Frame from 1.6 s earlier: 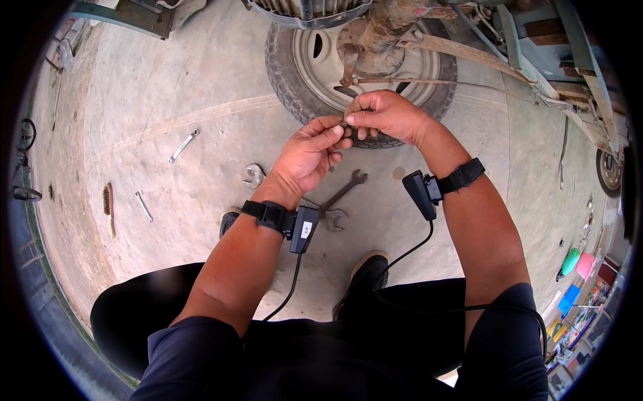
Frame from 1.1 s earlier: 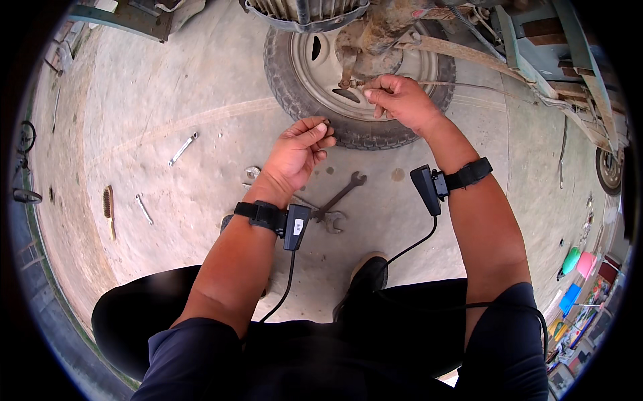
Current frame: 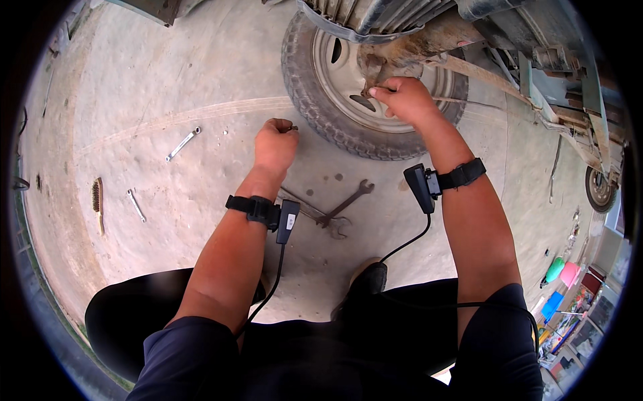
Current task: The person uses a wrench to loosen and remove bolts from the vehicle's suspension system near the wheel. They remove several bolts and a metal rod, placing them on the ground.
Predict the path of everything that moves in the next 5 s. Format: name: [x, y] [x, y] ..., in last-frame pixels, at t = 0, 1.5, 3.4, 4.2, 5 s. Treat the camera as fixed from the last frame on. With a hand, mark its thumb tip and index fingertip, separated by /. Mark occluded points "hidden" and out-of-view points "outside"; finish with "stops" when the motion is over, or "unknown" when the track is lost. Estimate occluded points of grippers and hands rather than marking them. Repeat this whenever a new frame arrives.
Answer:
left hand: [293, 132]/[288, 125] [294, 135]/[290, 129] [364, 91]/[363, 97] [363, 91]/[362, 96] [283, 99]/[270, 99]
right hand: [371, 92]/[379, 94] [363, 94]/[368, 98] [376, 95]/[374, 96] [376, 95]/[374, 97] [386, 103]/[392, 90]

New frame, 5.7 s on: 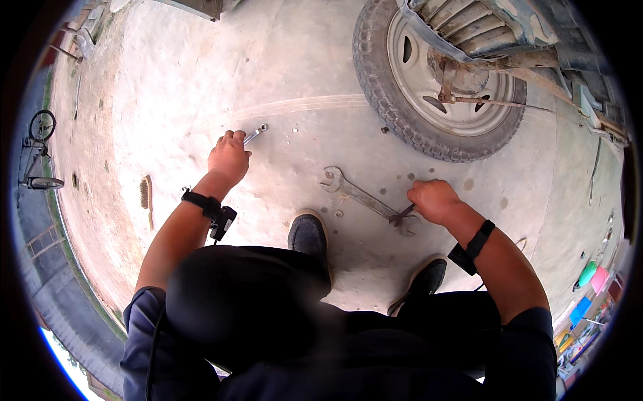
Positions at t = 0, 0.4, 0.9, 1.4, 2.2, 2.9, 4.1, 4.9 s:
silver combination wrench: [250, 137] [266, 150] [302, 175] [283, 171] [325, 171] [534, 160] [474, 103] [459, 134]
silver combination wrench: [192, 201] [192, 201] [192, 201] [194, 200] [209, 158] [319, 40] [414, 101] [455, 110]
left hand: [245, 153]/[240, 140] [264, 160]/[260, 156] [294, 193]/[288, 193] [207, 206]/[197, 206] [214, 162]/[215, 160] [339, 71]/[328, 64] [414, 107]/[409, 115] [452, 103]/[451, 110]
right hand: [418, 208]/[416, 201] [373, 200]/[378, 192] [330, 184]/[330, 186] [312, 174]/[306, 165] [342, 193]/[344, 181] [546, 174]/[544, 175] [474, 103]/[465, 105] [442, 129]/[438, 131]

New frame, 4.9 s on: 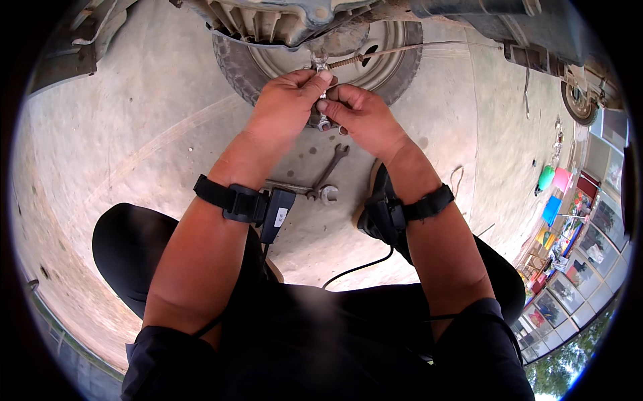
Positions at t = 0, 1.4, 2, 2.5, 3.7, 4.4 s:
silver combination wrench: [337, 108] [337, 60] [341, 52] [336, 47] [332, 45] [329, 44]
silver combination wrench: [321, 88] [284, 77] [288, 73] [292, 62] [306, 52] [305, 50]
left hand: [323, 76]/[328, 81] [286, 91]/[276, 105] [287, 85]/[281, 93] [283, 68]/[284, 79] [301, 56]/[299, 74] [296, 54]/[294, 69]
right hand: [320, 106]/[320, 107] [334, 70]/[344, 69] [339, 56]/[346, 58] [336, 55]/[339, 50] [334, 54]/[337, 55] [328, 56]/[334, 58]

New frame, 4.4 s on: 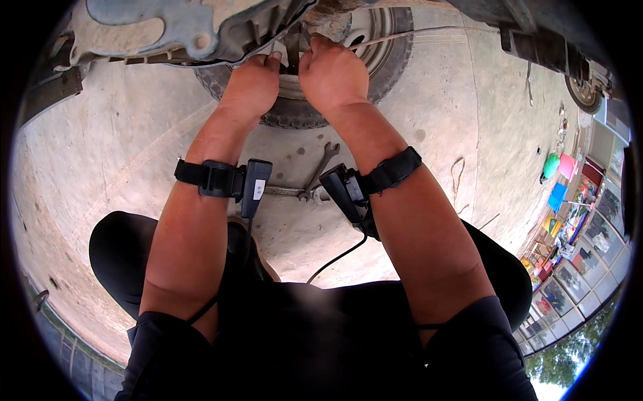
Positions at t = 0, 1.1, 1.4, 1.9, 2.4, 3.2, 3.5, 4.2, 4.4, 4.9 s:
silver combination wrench: [271, 53] [269, 55] [270, 57] [272, 56] [273, 53] hidden hidden hidden hidden [262, 65]
left hand: [275, 54]/[275, 68] [270, 63]/[275, 66] [274, 68]/[270, 77] [277, 73]/[268, 75] [277, 66]/[267, 58] [264, 17]/[282, 29] [263, 24]/[283, 32] [266, 27]/[277, 36] [264, 28]/[274, 36] [260, 32]/[264, 36]
right hand: [307, 53]/[315, 53] [311, 55]/[315, 50] [308, 55]/[316, 54] [308, 54]/[315, 54] [308, 54]/[315, 53] [313, 70]/[316, 46] stops

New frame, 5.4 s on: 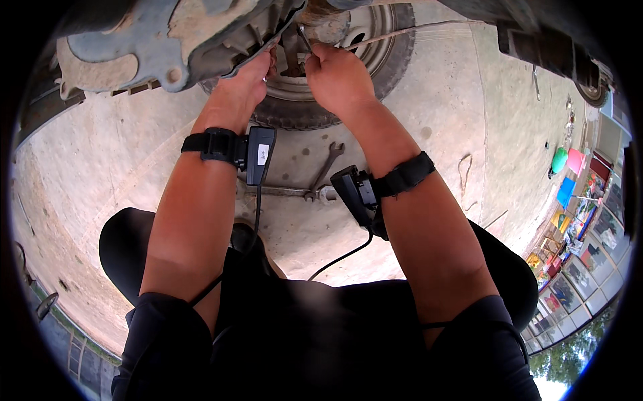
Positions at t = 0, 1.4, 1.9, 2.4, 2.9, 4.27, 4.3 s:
silver combination wrench: [308, 45] [309, 53] [339, 83] [332, 143] [307, 170] [310, 158] [310, 158]
right hand: [311, 58]/[312, 55] [313, 66]/[318, 64] [346, 89]/[337, 85] [341, 148]/[331, 144] [323, 151]/[317, 149] [303, 60]/[307, 31] [305, 61]/[309, 32]

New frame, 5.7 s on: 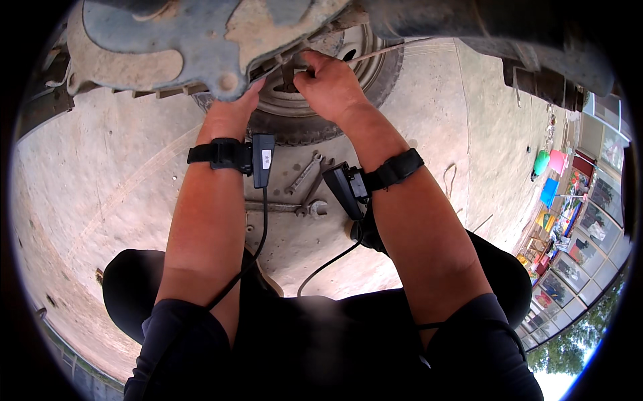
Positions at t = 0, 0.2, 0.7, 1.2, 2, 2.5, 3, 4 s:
silver combination wrench: [267, 73] [261, 81] hidden hidden [205, 132] stops
left hand: [263, 50]/[259, 54] [261, 45]/[259, 49] [264, 57]/[261, 52] [213, 66]/[202, 61] [256, 70]/[247, 69] [302, 70]/[299, 81] [299, 75]/[289, 80] [288, 82]/[271, 50]
right hand: [303, 75]/[303, 48] [305, 75]/[307, 47] [304, 74]/[306, 49] [307, 57]/[303, 51] [351, 59]/[352, 69] [326, 63]/[323, 70] [329, 62]/[324, 68] [320, 44]/[329, 53]

